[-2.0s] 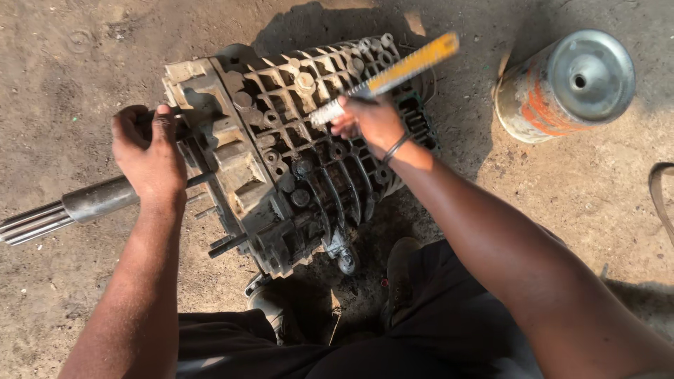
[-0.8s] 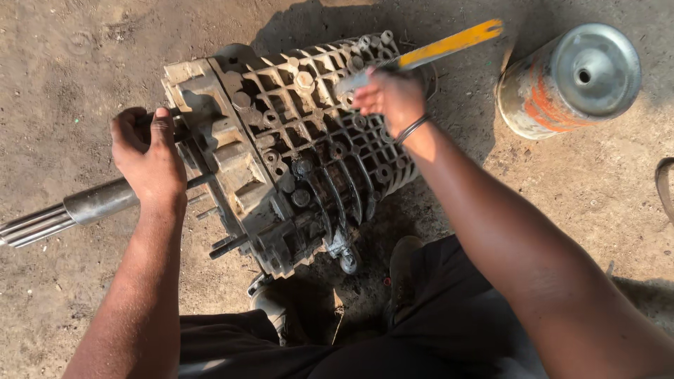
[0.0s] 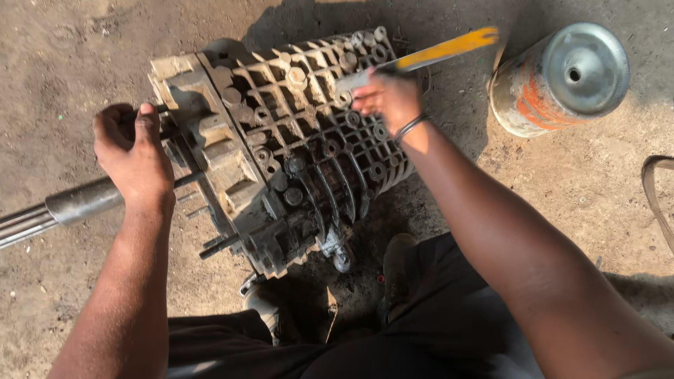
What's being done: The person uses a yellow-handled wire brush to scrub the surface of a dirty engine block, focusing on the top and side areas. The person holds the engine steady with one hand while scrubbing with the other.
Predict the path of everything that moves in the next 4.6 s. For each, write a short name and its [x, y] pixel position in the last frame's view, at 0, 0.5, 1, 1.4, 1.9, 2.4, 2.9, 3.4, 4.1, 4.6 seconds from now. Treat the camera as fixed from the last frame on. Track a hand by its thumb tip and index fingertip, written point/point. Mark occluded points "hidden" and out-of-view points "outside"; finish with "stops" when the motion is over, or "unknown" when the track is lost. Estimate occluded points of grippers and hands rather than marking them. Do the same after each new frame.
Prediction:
yellow and grey hacksaw blade: [417, 60] [395, 68] [367, 80] [396, 62] [375, 82] [370, 79] [360, 58] [363, 60] [364, 119] [355, 174]
left hand: [148, 111]/[134, 115] [148, 112]/[135, 113] [151, 111]/[137, 114] [149, 114]/[138, 118] [149, 113]/[137, 116] [150, 120]/[141, 117] [153, 129]/[143, 119] [150, 128]/[140, 117] [148, 123]/[138, 116] [146, 122]/[137, 117]
right hand: [354, 91]/[352, 90] [348, 84]/[337, 93] [328, 107]/[321, 114] [334, 101]/[327, 106] [320, 117]/[321, 124] [321, 114]/[322, 125] [318, 110]/[318, 120] [327, 104]/[323, 113] [319, 126]/[327, 129] [326, 129]/[317, 126]

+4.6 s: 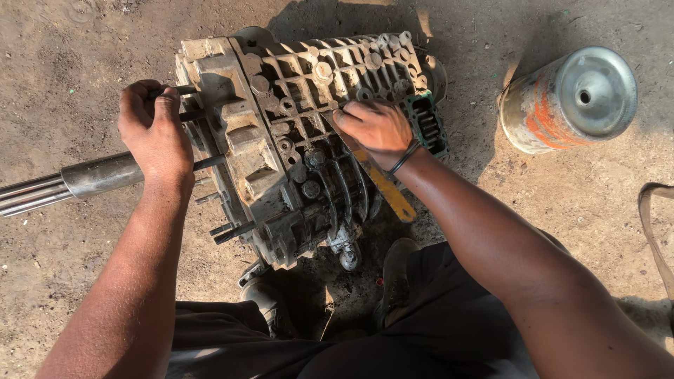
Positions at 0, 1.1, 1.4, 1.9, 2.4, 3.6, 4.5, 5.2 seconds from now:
yellow and grey hacksaw blade: [371, 168] [369, 95] [386, 83] [386, 78] [369, 110] [361, 47] [393, 83] [378, 84]
right hand: [347, 120]/[339, 117] [341, 115]/[360, 127] [336, 112]/[338, 117] [335, 114]/[339, 118] [334, 115]/[349, 143] [327, 105]/[330, 111] [336, 115]/[346, 118] [330, 112]/[343, 123]

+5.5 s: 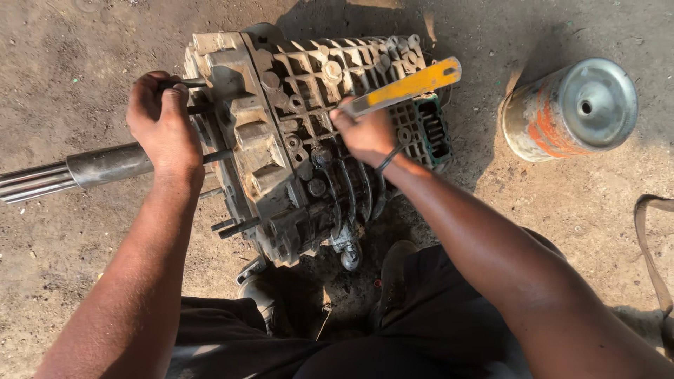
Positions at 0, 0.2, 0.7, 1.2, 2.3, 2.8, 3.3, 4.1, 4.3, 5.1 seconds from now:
yellow and grey hacksaw blade: [396, 92] [387, 104] [391, 101] [390, 108] [401, 101] [406, 96] [412, 93] [403, 70] [402, 68] [397, 68]
right hand: [340, 114]/[348, 124] [339, 110]/[345, 111] [343, 115]/[346, 119] [343, 116]/[343, 118] [348, 114]/[351, 120] [346, 113]/[350, 111] [345, 112]/[351, 118] stops

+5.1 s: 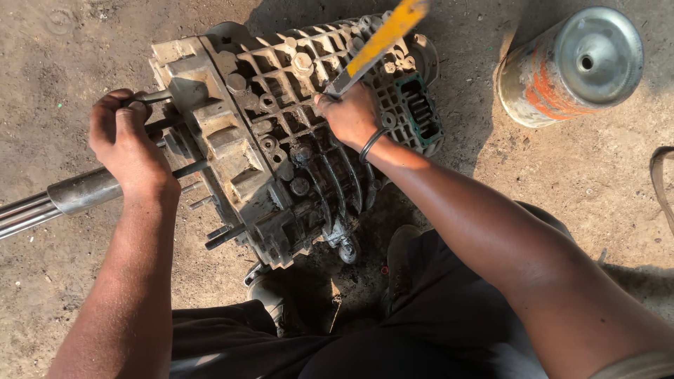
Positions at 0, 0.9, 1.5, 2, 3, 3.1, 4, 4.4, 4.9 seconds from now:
yellow and grey hacksaw blade: [370, 54] [384, 78] [384, 80] [385, 69] [363, 113] [365, 109] [357, 55] [318, 83] [320, 79]
right hand: [316, 99]/[324, 112] [319, 104]/[327, 103] [319, 105]/[330, 109] [322, 105]/[333, 111] [322, 114]/[336, 115] [327, 115]/[343, 116] [324, 105]/[336, 104] [326, 106]/[347, 121] [319, 108]/[337, 119]

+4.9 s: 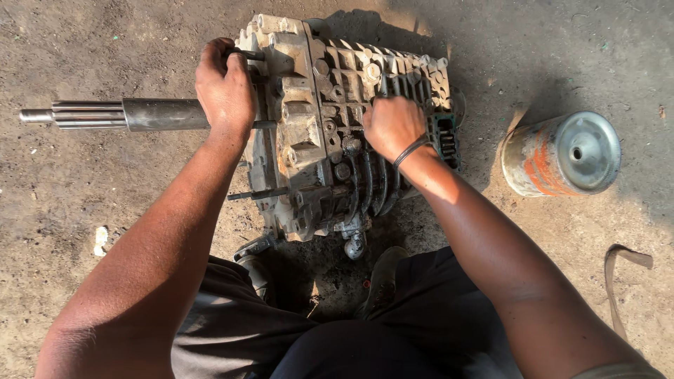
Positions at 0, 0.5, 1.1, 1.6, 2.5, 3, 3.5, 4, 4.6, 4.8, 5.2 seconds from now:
yellow and grey hacksaw blade: [382, 86] [439, 70] [420, 102] [429, 87] [424, 101] [435, 87] [427, 86] [427, 88] [431, 96] [431, 101] [436, 82]
right hand: [373, 109]/[383, 124] [386, 106]/[390, 114] [377, 110]/[380, 107] [379, 115]/[384, 121] [379, 118]/[383, 118] [377, 117]/[382, 126] [373, 114]/[378, 125] [370, 113]/[373, 123] [370, 114]/[371, 125] [374, 110]/[373, 122] [377, 100]/[375, 116]

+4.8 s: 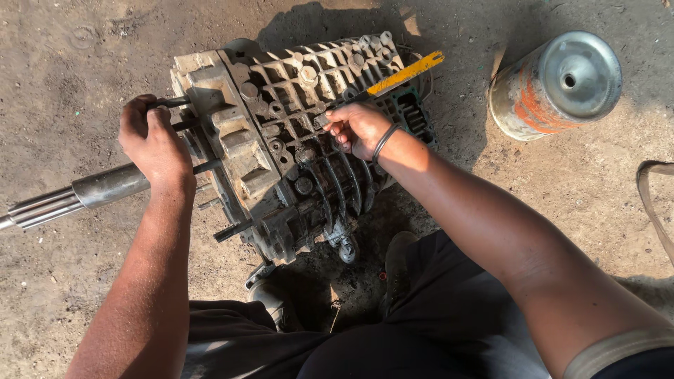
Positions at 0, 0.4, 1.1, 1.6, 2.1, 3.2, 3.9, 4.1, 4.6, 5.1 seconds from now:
yellow and grey hacksaw blade: [381, 86] [370, 71] [348, 90] [290, 98] outside [304, 122] [364, 111] [366, 90] [342, 124] [354, 101]
left hand: [159, 114]/[158, 102] [168, 110]/[151, 90] [272, 139]/[272, 138] [206, 120]/[206, 121] [176, 103]/[173, 109] [252, 138]/[248, 107] [293, 146]/[295, 144] [197, 113]/[190, 103] [186, 102]/[160, 100] [184, 102]/[157, 97]
right hand: [328, 113]/[330, 125] [317, 108]/[321, 124] [292, 131]/[292, 146] [323, 107]/[310, 70] [384, 39]/[374, 44] [343, 123]/[364, 152] [315, 142]/[314, 139] [325, 113]/[326, 108] [315, 126]/[316, 124] [313, 123]/[315, 127]

